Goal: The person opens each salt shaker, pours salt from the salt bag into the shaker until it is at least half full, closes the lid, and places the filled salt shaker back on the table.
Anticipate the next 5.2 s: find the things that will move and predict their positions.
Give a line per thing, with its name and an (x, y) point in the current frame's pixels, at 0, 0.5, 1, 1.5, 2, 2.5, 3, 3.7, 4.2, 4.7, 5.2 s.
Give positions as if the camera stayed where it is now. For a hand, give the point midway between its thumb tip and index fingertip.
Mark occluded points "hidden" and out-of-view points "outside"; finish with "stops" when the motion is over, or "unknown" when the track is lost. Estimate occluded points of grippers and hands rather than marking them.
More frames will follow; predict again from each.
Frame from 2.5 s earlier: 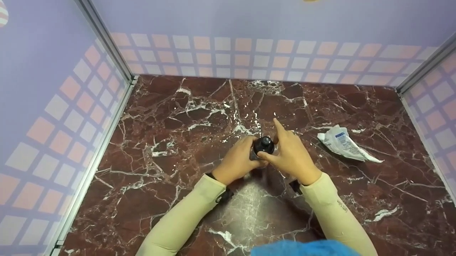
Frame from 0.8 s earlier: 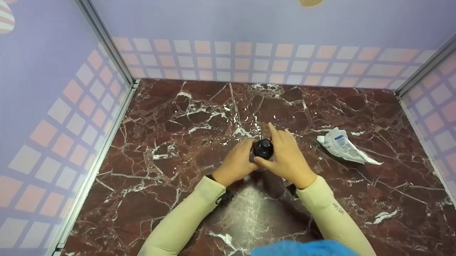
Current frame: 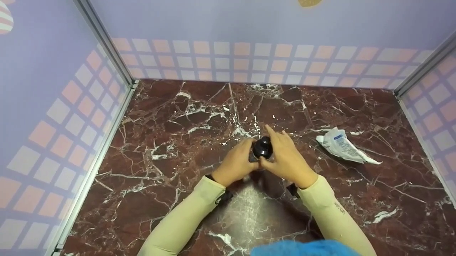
black salt shaker lid: (263, 149) (263, 148) (262, 149) (263, 148) (262, 148) (260, 149) (260, 149) (264, 143) (282, 150) (325, 165) (347, 178)
right hand: (261, 139) (262, 140) (259, 139) (259, 139) (259, 139) (258, 140) (256, 146) (260, 139) (281, 144) (321, 157) (343, 170)

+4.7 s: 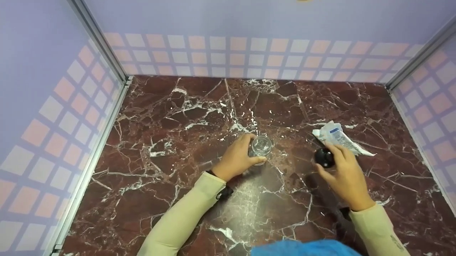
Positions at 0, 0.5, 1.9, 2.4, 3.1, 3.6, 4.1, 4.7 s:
black salt shaker lid: (324, 157) (344, 170) (361, 176) stops
white salt bag: (339, 139) (339, 139) (339, 139) (339, 139) (339, 139) (335, 136) (335, 138) (334, 131)
right hand: (318, 150) (339, 162) (295, 136) (299, 135) (310, 126) (334, 129) (337, 136) (343, 119)

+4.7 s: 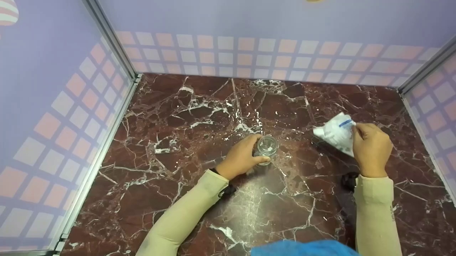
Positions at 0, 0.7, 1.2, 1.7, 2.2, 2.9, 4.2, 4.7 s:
white salt bag: (340, 134) (309, 136) (300, 142) (300, 143) (306, 147) (308, 146) (311, 138) (308, 140)
left hand: (264, 145) (265, 145) (269, 141) (287, 132) (306, 129) (306, 131) (287, 129) (278, 137)
right hand: (350, 123) (318, 125) (304, 131) (304, 131) (310, 131) (323, 132) (336, 126) (329, 127)

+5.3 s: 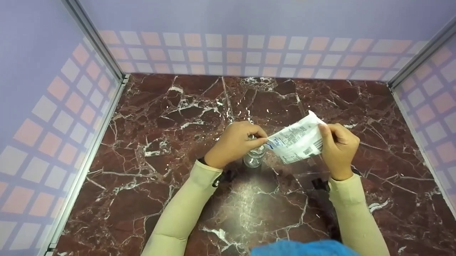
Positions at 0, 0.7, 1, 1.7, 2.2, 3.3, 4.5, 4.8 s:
right hand: (318, 124) (316, 122) (313, 119) (310, 118) (309, 118) (306, 119) (303, 123) (303, 123)

